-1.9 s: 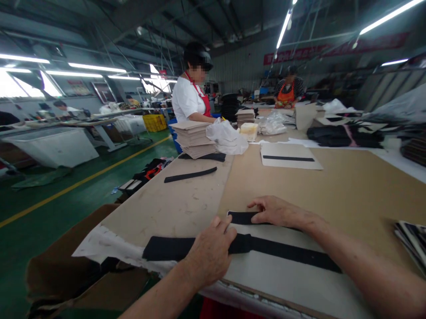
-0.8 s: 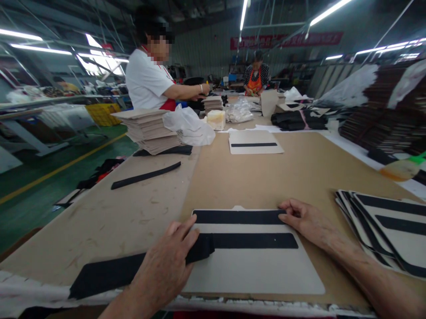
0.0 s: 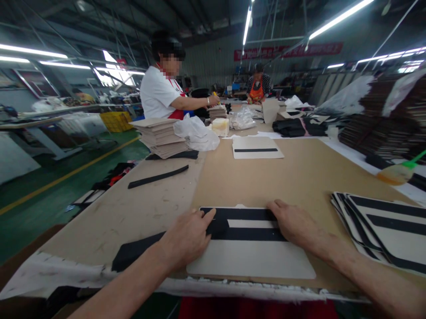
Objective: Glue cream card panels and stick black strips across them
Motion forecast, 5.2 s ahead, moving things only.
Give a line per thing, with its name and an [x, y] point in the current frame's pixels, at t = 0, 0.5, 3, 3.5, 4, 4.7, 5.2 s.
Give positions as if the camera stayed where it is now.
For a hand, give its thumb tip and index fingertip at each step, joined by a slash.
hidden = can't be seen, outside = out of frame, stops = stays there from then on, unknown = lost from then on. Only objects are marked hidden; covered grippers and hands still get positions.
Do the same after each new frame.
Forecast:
bundle of black strips: [163, 243] [158, 245] hidden [216, 165] [203, 192] [178, 287] [224, 301]
cream card panel with black back: [249, 241] [249, 241] hidden [357, 211] stops
cream card panel with black back: [256, 147] [256, 147] [256, 147] [256, 147] [256, 178] [254, 250] [252, 252]
right hand: [281, 216]/[267, 212] [295, 224]/[271, 212] unknown

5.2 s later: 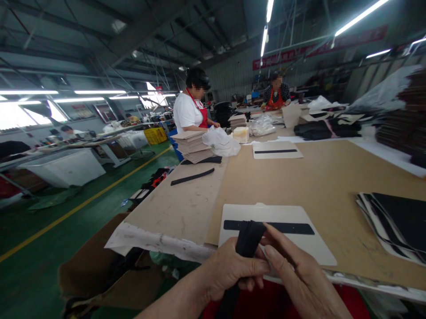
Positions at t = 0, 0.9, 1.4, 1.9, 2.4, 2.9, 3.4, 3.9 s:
bundle of black strips: [245, 250] [224, 263] [194, 242] [194, 245] [194, 246] [194, 242] stops
black strip: hidden [299, 259] [284, 216] [263, 213] [238, 211] [243, 210] [265, 212] [261, 210]
left hand: [272, 270]/[268, 269] [247, 317]/[236, 287] [225, 237]/[232, 227] [229, 239]/[231, 224] [229, 239]/[231, 226] [229, 237]/[230, 225] [229, 236]/[230, 224] [225, 237]/[231, 222]
right hand: [266, 248]/[258, 224] [314, 219]/[306, 222] [242, 202]/[243, 203] [234, 209]/[232, 209] [234, 210]/[232, 210] [240, 208]/[237, 204] [288, 211]/[288, 207] [291, 206]/[296, 206]

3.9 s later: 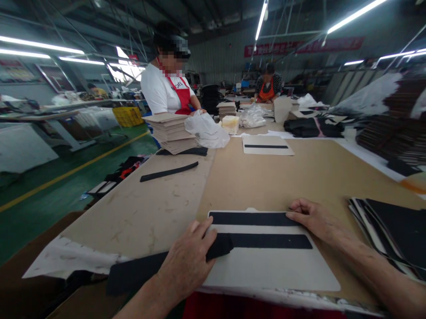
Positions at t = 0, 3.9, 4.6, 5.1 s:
bundle of black strips: [163, 264] [226, 160] [221, 164] [218, 167]
black strip: [254, 219] hidden [386, 208] [386, 208]
cream card panel with black back: [266, 144] [266, 143] [265, 154] [263, 162]
left hand: [209, 256]/[217, 234] [251, 156]/[249, 153] unknown
right hand: [288, 213]/[292, 213] [283, 152]/[286, 155] [294, 183]/[293, 185] [279, 165]/[282, 166]

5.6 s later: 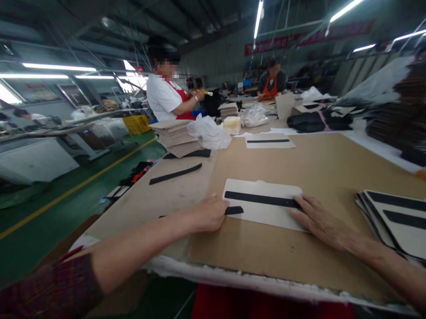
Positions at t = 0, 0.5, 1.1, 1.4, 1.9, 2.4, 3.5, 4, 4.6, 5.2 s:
bundle of black strips: [200, 214] [200, 269] [238, 273] [240, 273] outside [178, 248] [182, 247] [179, 245] stops
cream card panel with black back: [263, 204] [262, 246] stops
black strip: hidden hidden hidden [258, 261] [310, 302] [294, 227] [230, 214] [230, 213] [257, 213] [255, 213]
left hand: [223, 214]/[228, 212] [203, 277]/[210, 262] [286, 299]/[273, 315] [292, 299]/[276, 283] outside [210, 239]/[221, 233] [217, 247]/[222, 233] [213, 246]/[221, 230] [210, 242]/[222, 225] [209, 242]/[221, 224]
right hand: [292, 211]/[291, 199] [307, 255]/[301, 225] [265, 278]/[250, 226] [277, 290]/[259, 246] [373, 246]/[353, 250] [245, 203]/[253, 205] [222, 213]/[218, 212] [226, 213]/[220, 207] [293, 216]/[295, 215] [295, 213]/[294, 213]

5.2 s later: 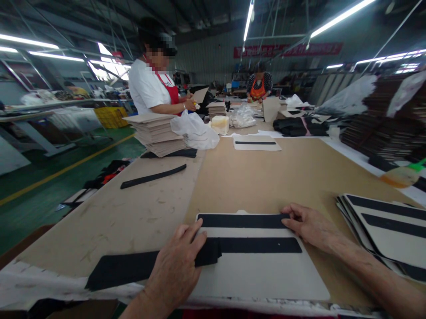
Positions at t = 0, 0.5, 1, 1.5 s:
bundle of black strips: [152, 265] [151, 265] [160, 256] [153, 256]
left hand: [192, 259]/[207, 235] [191, 259]/[207, 235] [211, 242]/[216, 224] [206, 242]/[211, 224]
right hand: [284, 219]/[283, 219] [285, 220]/[284, 217] [287, 228]/[268, 224] [295, 233]/[273, 220]

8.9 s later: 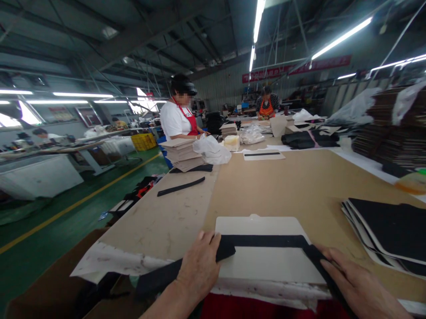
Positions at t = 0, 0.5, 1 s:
bundle of black strips: [178, 270] [181, 259] [184, 259]
black strip: [333, 284] [298, 240] [251, 225]
right hand: [322, 264]/[314, 258] [272, 224]/[278, 225] [227, 222]/[227, 221]

